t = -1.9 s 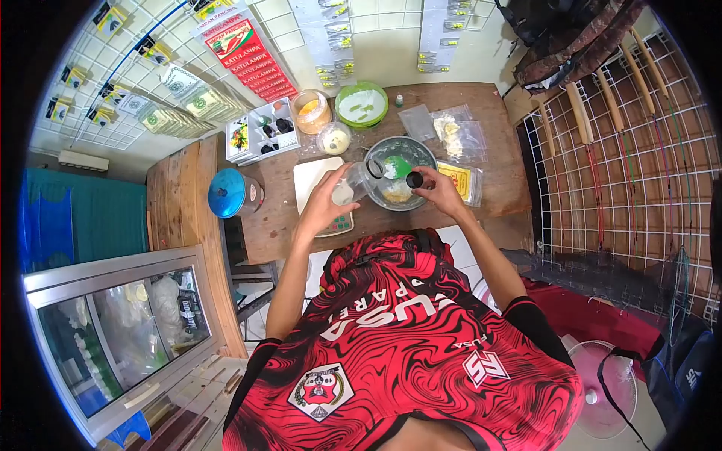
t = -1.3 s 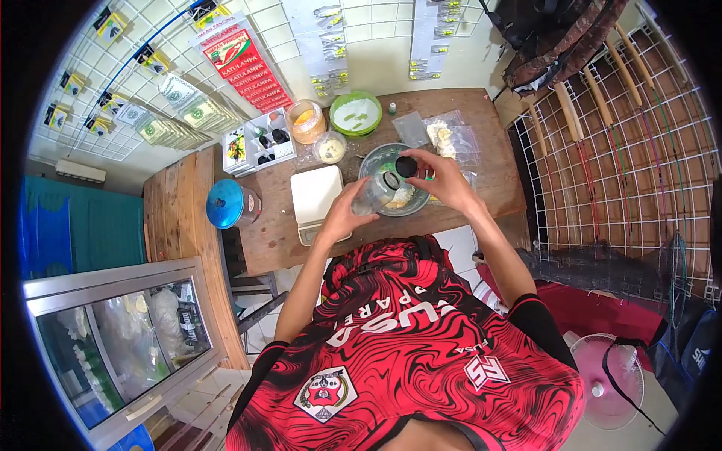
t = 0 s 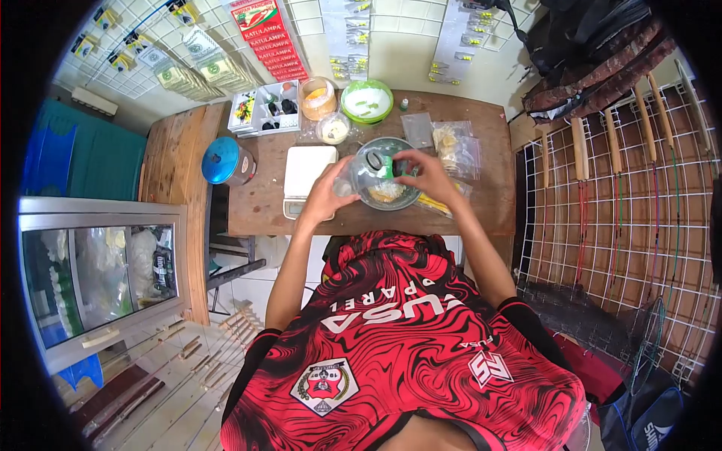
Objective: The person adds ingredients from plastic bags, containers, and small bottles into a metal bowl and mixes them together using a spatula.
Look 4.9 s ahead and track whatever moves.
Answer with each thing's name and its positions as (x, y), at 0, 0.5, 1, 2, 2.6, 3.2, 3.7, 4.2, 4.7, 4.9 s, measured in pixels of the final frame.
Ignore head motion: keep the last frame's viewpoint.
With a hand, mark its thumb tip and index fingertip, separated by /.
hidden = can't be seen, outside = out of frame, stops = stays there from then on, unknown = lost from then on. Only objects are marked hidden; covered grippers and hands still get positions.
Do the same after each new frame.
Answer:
clear plastic bottle: (357, 177) (360, 183) (372, 181) (370, 165) (395, 158) (444, 97) stops
black bottle cap: (399, 168) (407, 166) (393, 163) (393, 146) (417, 142) (459, 81) (451, 80) stops
small green dropper bottle: (404, 105) (404, 105) (404, 105) (404, 105) (404, 105) (404, 105) (404, 105) (404, 105) (409, 106) (394, 118)
left hand: (358, 199)/(352, 157) (367, 208)/(355, 168) (373, 208)/(367, 164) (364, 193)/(372, 152) (388, 183)/(389, 138) (374, 156)/(368, 134) (352, 170)/(352, 156) (352, 184)/(351, 167) (348, 166)/(343, 152) (373, 143)/(367, 122)
right hand: (398, 183)/(396, 159) (406, 181)/(404, 160) (402, 175)/(385, 151) (395, 158)/(396, 140) (416, 151)/(421, 140) (454, 87)/(463, 83) (446, 83)/(456, 80) (405, 101)/(410, 90) (407, 106)/(409, 99) (404, 114)/(402, 108)

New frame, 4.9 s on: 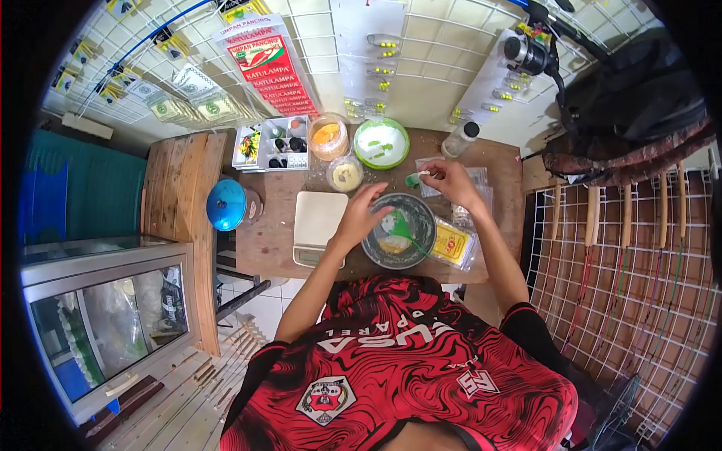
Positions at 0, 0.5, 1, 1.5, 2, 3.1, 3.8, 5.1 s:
small green dropper bottle: (413, 180) (397, 214) (394, 230) (393, 233) (381, 245) (387, 241) (396, 236) (405, 209)
small white dropper cap: (424, 174) (412, 212) (408, 229) (412, 234) (429, 229) (423, 237) (411, 237) (419, 210)
left hand: (390, 210)/(385, 186) (397, 225)/(396, 207) (391, 238)/(394, 222) (390, 243)/(392, 227) (379, 252)/(379, 241) (382, 249)/(385, 238) (391, 242)/(395, 228) (391, 222)/(390, 204)
right hand: (425, 180)/(422, 170) (411, 218)/(407, 209) (406, 234)/(412, 228) (411, 242)/(409, 233) (429, 236)/(426, 224) (424, 243)/(423, 231) (411, 244)/(411, 230) (421, 215)/(427, 209)

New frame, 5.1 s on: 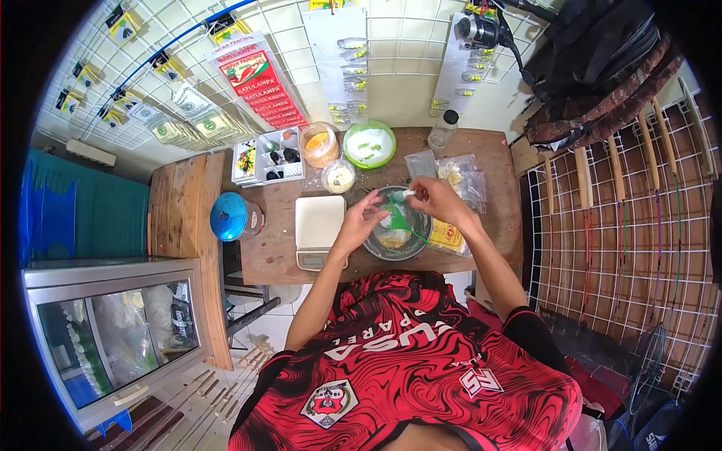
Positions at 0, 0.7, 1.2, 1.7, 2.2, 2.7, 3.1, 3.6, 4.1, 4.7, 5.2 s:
small green dropper bottle: (396, 196) (409, 145) stops
small white dropper cap: (408, 193) (409, 140) stops
green plastic spatula: (399, 222) (399, 222) (399, 222) (397, 219) (414, 225) (395, 233) (393, 228) (411, 229) (403, 223) (393, 235) (393, 239)
left hand: (384, 210)/(381, 194) (354, 229)/(346, 218) (360, 233)/(352, 220) (365, 236)/(359, 218) (369, 236)/(364, 216) stops
right hand: (411, 198)/(416, 192) (408, 143)/(412, 139) (407, 170)/(411, 162) (408, 225)/(410, 221) (425, 233)/(429, 232) (413, 242)/(406, 234) (415, 235)/(405, 225) (424, 235)/(421, 231) (418, 237)/(412, 225) (415, 243)/(405, 231) (416, 242)/(403, 235)

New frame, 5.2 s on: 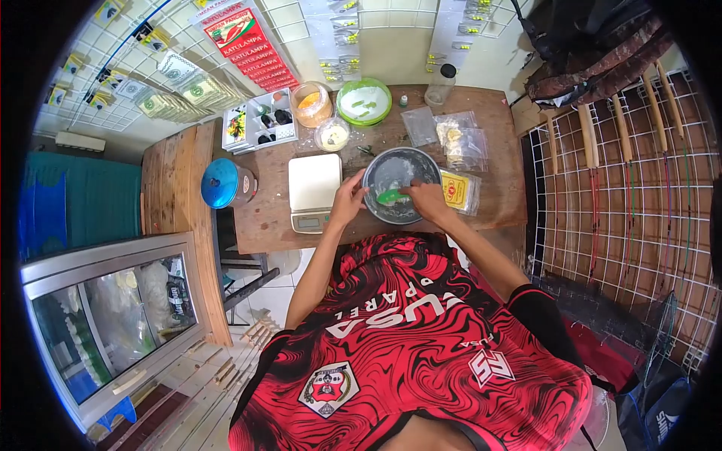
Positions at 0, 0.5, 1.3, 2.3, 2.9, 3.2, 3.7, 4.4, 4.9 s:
green plastic spatula: (391, 196) (401, 195) (402, 187) (396, 186) (385, 190) (405, 180) (396, 185) (393, 185) (391, 194)
right hand: (415, 199)/(402, 192) (422, 204)/(413, 195) (424, 199)/(413, 191) (415, 200)/(405, 188) (411, 189)/(397, 183) (422, 188)/(413, 182) (411, 197)/(405, 187) stops

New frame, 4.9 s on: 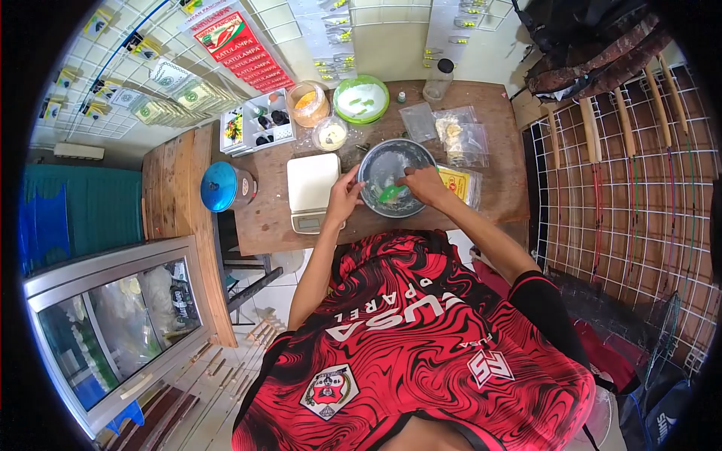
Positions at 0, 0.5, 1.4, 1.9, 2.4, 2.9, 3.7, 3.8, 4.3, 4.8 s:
green plastic spatula: (390, 193) (411, 178) (396, 176) (394, 189) (402, 178) (397, 191) (405, 184) (414, 180) (400, 192) (400, 170)
right hand: (412, 186)/(399, 184) (423, 187)/(423, 184) (412, 186)/(402, 173) (419, 199)/(406, 188) (417, 188)/(411, 177) (408, 195)/(404, 193) (428, 186)/(416, 180) (433, 185)/(427, 179) (412, 193)/(415, 189) (413, 180)/(410, 167)

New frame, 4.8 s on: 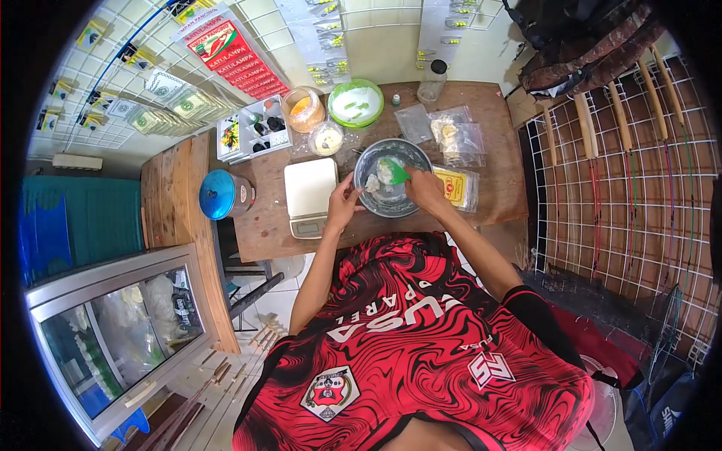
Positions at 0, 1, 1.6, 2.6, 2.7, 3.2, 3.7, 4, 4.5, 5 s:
green plastic spatula: (396, 173) (395, 176) (388, 176) (394, 183) (397, 178) (403, 173) (392, 195) (388, 192) (395, 173) (394, 183)
right hand: (410, 182)/(406, 169) (406, 177)/(405, 171) (399, 183)/(399, 172) (408, 183)/(411, 178) (410, 180)/(413, 176) (415, 172)/(417, 168) (406, 190)/(402, 187) (404, 191)/(396, 182) (410, 178)/(404, 168) (411, 182)/(410, 179)

